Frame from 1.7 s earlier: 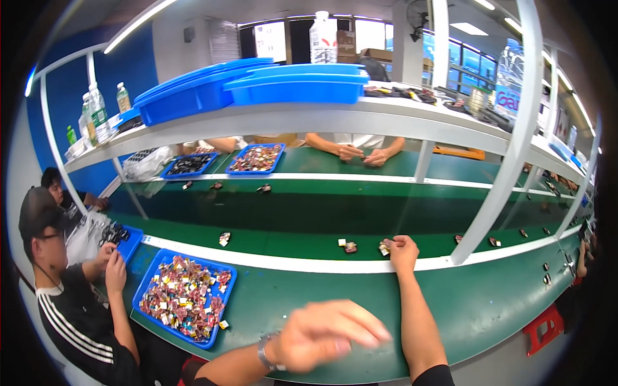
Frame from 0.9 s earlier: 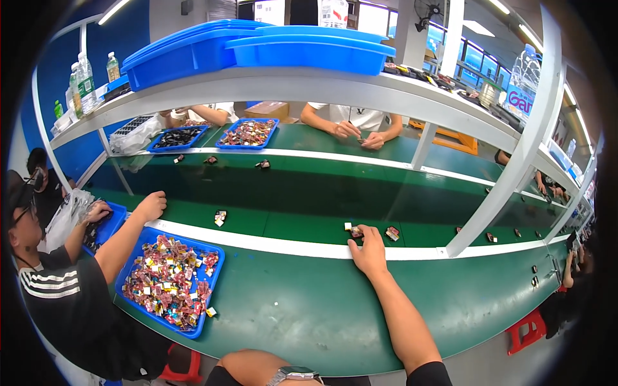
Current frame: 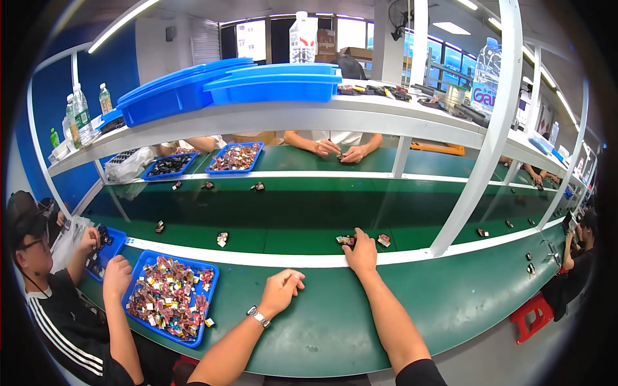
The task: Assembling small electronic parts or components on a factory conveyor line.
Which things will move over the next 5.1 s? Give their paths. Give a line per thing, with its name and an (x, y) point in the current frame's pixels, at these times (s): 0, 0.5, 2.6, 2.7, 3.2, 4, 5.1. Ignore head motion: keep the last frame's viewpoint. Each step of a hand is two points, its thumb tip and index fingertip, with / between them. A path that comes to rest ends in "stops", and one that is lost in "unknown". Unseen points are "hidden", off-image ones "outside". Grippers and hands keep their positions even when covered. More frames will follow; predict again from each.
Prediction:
small black circuit module with battery: (348, 240) (306, 297) (315, 287) (315, 287) (315, 291) (313, 290) (316, 281)
left hand: (297, 275)/(302, 278) (302, 277)/(317, 287) (310, 287)/(315, 277) (310, 288)/(315, 278) (310, 289)/(314, 285) (308, 284)/(311, 282) (304, 283)/(307, 278)
right hand: (347, 246)/(358, 231) (319, 301)/(316, 279) (318, 291)/(316, 287) (318, 290)/(316, 287) (318, 290)/(315, 289) (318, 289)/(316, 284) (313, 291)/(310, 286)

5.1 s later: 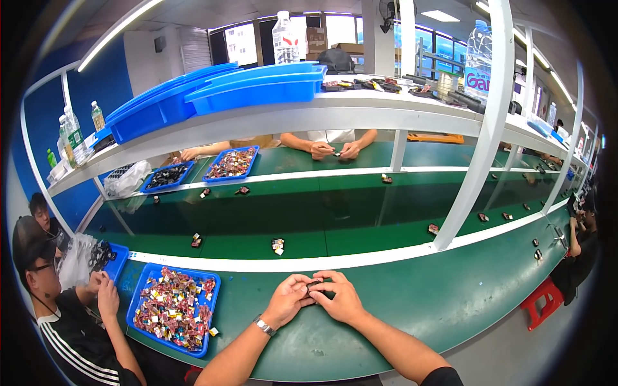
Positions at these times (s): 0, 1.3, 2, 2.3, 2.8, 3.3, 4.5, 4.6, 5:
small black circuit module with battery: (314, 286) (317, 287) (311, 287) (312, 287) (315, 290) (314, 290) (365, 234) stops
small black circuit module with battery: (278, 246) (278, 246) (278, 246) (278, 246) (278, 246) (278, 246) (327, 242) (322, 249) (295, 295)
left hand: (306, 286)/(308, 281) (299, 288)/(302, 278) (305, 283)/(309, 277) (307, 285)/(310, 277) (307, 285)/(310, 279) (311, 290)/(313, 280) (312, 287)/(316, 283) (307, 284)/(312, 280) (308, 284)/(321, 289)
right hand: (315, 294)/(312, 289) (309, 298)/(304, 288) (318, 285)/(318, 281) (315, 288)/(317, 282) (315, 291)/(315, 285) (317, 287)/(318, 282) (328, 247)/(343, 236) (325, 255)/(338, 241) (319, 302)/(319, 279)

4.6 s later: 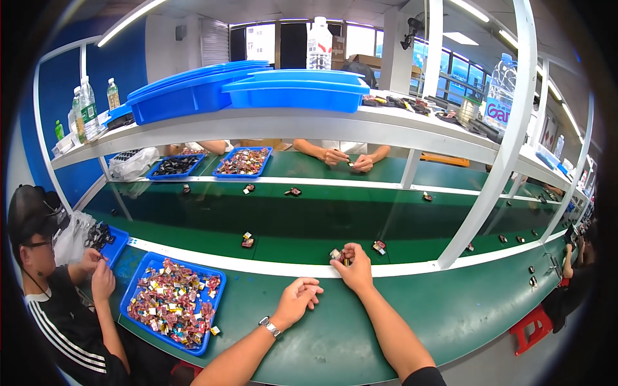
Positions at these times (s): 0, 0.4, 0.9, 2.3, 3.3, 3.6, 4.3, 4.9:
small black circuit module with battery: (341, 257) (322, 301) (329, 293) (338, 296) (338, 292) (340, 292) (342, 289) (333, 291)
left hand: (315, 290)/(319, 286) (316, 290)/(328, 296) (315, 294)/(323, 282) (317, 299)/(321, 288) stops
right hand: (334, 264)/(348, 251) (327, 309)/(329, 286) (328, 303)/(329, 294) (324, 305)/(325, 300) (320, 302)/(318, 294) (322, 302)/(320, 295) (320, 301)/(318, 293) (326, 298)/(324, 292)

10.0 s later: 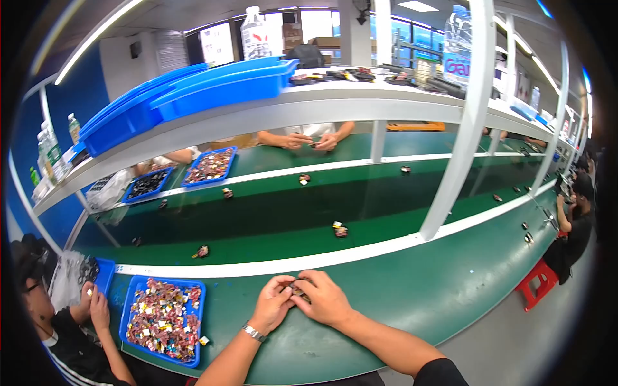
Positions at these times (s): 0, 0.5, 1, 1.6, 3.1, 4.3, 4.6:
small black circuit module with battery: (295, 288) (297, 288) (303, 290) (306, 286) (426, 249) stops
small black circuit module with battery: (341, 231) (341, 231) (341, 231) (341, 231) (296, 301) (294, 292) (298, 296)
left hand: (290, 289)/(292, 280) (293, 287)/(294, 278) (296, 291)/(299, 282) (297, 289)/(299, 279) (291, 287)/(307, 290) (300, 294)/(305, 279) (300, 295)/(304, 281)
right hand: (296, 297)/(298, 285) (302, 293)/(303, 284) (332, 248)/(341, 234) (314, 292)/(313, 276) (312, 302)/(303, 277) (308, 295)/(307, 291) (307, 296)/(306, 291)

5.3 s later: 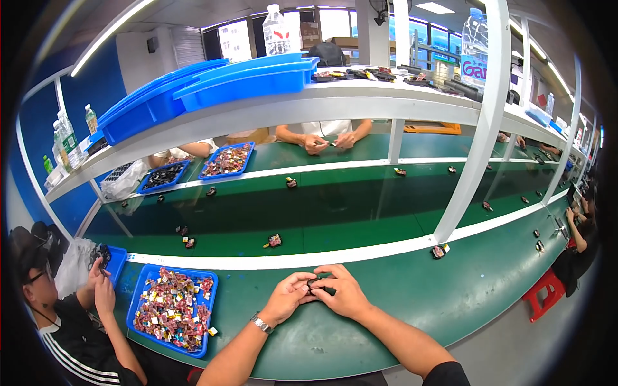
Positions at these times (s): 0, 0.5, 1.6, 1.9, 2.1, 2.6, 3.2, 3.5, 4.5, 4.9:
small black circuit module with battery: (315, 284) (312, 286) (312, 285) (311, 282) (310, 283) (311, 284) (310, 279) (305, 271) (364, 229) (364, 229)
small black circuit module with battery: (274, 240) (274, 240) (274, 240) (274, 240) (274, 240) (274, 240) (274, 240) (274, 240) (311, 266) (302, 286)
left hand: (308, 286)/(313, 277) (307, 287)/(313, 278) (305, 285)/(311, 275) (306, 284)/(312, 274) (306, 284)/(313, 275) (309, 285)/(314, 276) (305, 281)/(309, 271) (302, 277)/(306, 266) (288, 271)/(295, 270) (303, 280)/(314, 274)
right hand: (316, 291)/(313, 285) (315, 294)/(310, 287) (316, 290)/(313, 285) (317, 288)/(314, 283) (317, 289)/(314, 282) (318, 286)/(316, 281) (314, 291)/(313, 280) (314, 276)/(311, 265) (326, 269)/(329, 245) (328, 291)/(316, 270)

